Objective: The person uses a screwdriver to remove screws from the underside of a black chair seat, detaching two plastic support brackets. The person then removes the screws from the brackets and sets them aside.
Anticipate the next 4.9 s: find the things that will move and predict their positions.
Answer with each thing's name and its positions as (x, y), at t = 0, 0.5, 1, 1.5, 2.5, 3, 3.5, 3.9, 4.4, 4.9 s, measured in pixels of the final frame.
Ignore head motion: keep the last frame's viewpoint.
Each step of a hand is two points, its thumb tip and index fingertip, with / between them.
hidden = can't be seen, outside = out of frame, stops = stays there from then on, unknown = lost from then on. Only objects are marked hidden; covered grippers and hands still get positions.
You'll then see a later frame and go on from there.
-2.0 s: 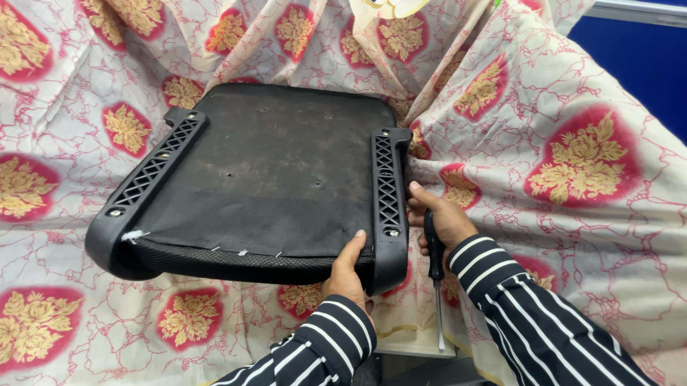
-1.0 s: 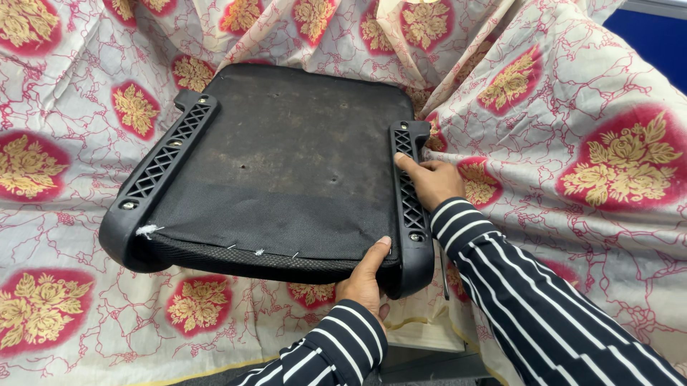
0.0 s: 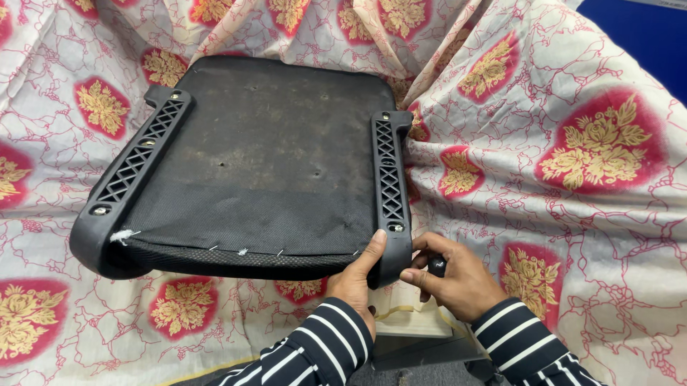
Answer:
black-handled screwdriver: (437, 268) (451, 301) (472, 183) (490, 153) (472, 158) stops
left hand: (380, 237)/(384, 254) (378, 233)/(381, 247) (384, 231)/(372, 256) (388, 235)/(389, 249) (388, 238)/(393, 251) (387, 235)/(388, 252) (388, 236)/(393, 251) (389, 238)/(391, 255) stops
right hand: (402, 277)/(404, 262) (417, 272)/(414, 255) (463, 166)/(485, 139) (496, 129)/(520, 98) (474, 129)/(493, 96) (456, 134)/(496, 103) (480, 128)/(484, 102) (489, 143)/(488, 114) (490, 146)/(493, 118) (486, 142)/(488, 117)

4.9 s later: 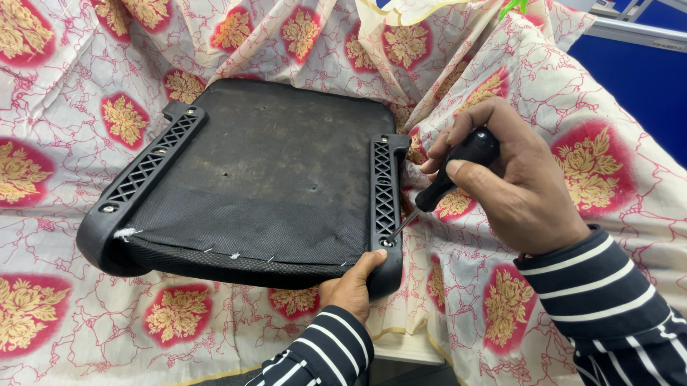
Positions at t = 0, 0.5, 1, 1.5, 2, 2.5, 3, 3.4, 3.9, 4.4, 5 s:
black-handled screwdriver: (444, 182) (429, 172) (427, 172) (427, 172) (415, 174) (421, 173) (426, 176) (432, 183) (422, 185) (429, 193) (443, 175)
right hand: (455, 166)/(455, 144) (413, 150)/(439, 132) (420, 138)/(452, 150) (420, 143)/(433, 137) (408, 141)/(418, 142) (427, 166)/(422, 139) (408, 164)/(458, 150) (441, 187)/(431, 157) (411, 183)/(426, 156) (425, 177)/(459, 162) (462, 159)/(458, 131)

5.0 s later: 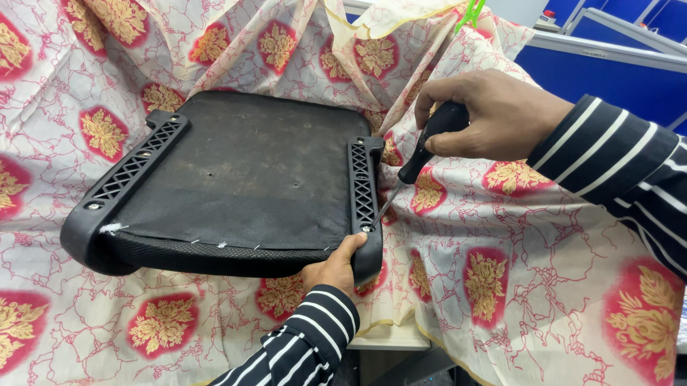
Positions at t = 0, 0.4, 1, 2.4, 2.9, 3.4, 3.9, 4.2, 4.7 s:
black-handled screwdriver: (416, 161) (409, 166) (391, 165) (386, 168) (400, 164) (399, 167) (384, 168) (394, 169) (387, 171)
right hand: (432, 145)/(427, 123) (415, 156)/(420, 135) (389, 156)/(384, 132) (381, 158)/(375, 138) (395, 160)/(380, 131) (390, 147)/(420, 145) (378, 162)/(378, 140) (386, 156)/(393, 144) (401, 178)/(373, 162)

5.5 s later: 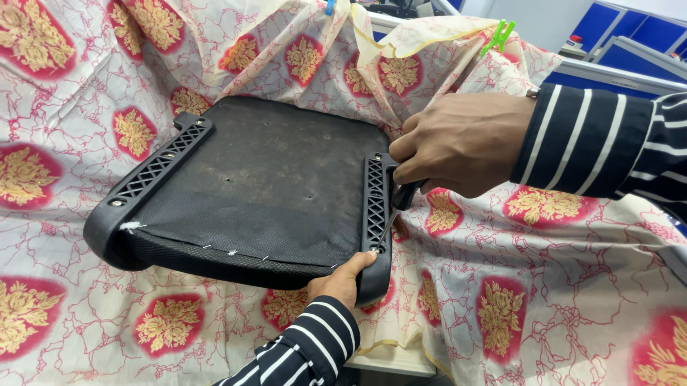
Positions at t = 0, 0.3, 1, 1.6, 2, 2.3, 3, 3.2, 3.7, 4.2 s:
black-handled screwdriver: (404, 195) (413, 190) (397, 199) (404, 197) (429, 173) (425, 163) (346, 140) (297, 134) (144, 151) (114, 153)
black chair seat with brackets: (263, 192) (264, 191) (265, 188) (269, 191) (266, 190) (260, 186) (254, 186) (282, 178) (281, 195) (277, 200)
left hand: (370, 253)/(363, 273) (370, 255)/(363, 276) (367, 251)/(365, 267) (371, 259)/(355, 283) (358, 254)/(355, 278) (317, 243)/(316, 262) (135, 220)/(184, 263) (156, 235)/(148, 290) (167, 193)/(185, 205) (179, 193)/(185, 207)
right hand: (431, 181)/(410, 180) (431, 195)/(411, 183) (422, 198)/(400, 190) (404, 196)/(416, 178) (437, 175)/(451, 159) (437, 162)/(446, 150) (358, 144)/(370, 131) (305, 139)/(320, 129) (148, 150)/(160, 121) (114, 153)/(125, 123)

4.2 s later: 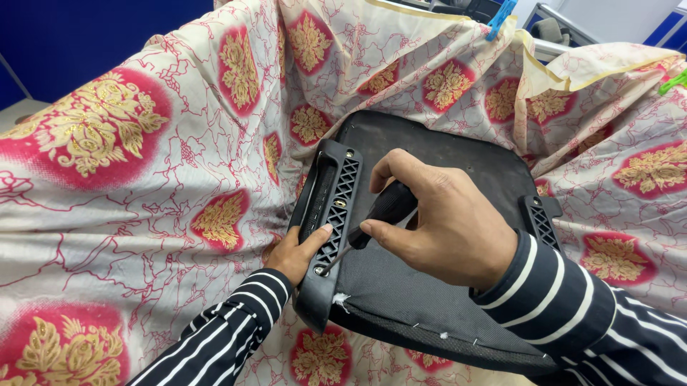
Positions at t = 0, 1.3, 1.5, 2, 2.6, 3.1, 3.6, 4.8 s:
black-handled screwdriver: (368, 227) (356, 213) (355, 210) (358, 213) (352, 216) (340, 213) (344, 215) (335, 224)
left hand: (327, 227)/(312, 232) (329, 222)/(305, 231) (331, 219)/(298, 225) (333, 221)/(305, 230) (333, 220)/(303, 228) (332, 219)/(304, 230) (329, 220)/(304, 231) (333, 210)/(303, 228)
right hand: (369, 228)/(380, 190) (348, 189)/(383, 175) (362, 203)/(365, 168) (374, 201)/(370, 179) (376, 208)/(357, 184) (341, 207)/(345, 172) (350, 213)/(346, 180) (328, 216)/(346, 183)

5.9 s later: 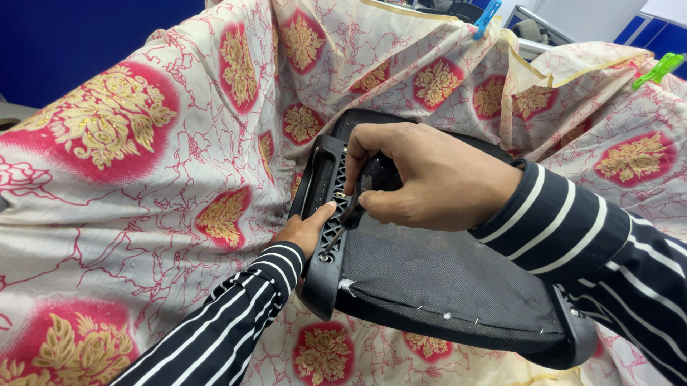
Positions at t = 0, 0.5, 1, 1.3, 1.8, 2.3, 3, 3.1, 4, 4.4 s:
right hand: (370, 202)/(360, 184) (373, 197)/(358, 179) (366, 198)/(356, 183) (361, 195)/(353, 182) (365, 198)/(354, 177) (353, 204)/(347, 183) (325, 163)/(350, 155) (336, 163)/(363, 161) (374, 198)/(368, 168) (367, 201)/(357, 170)

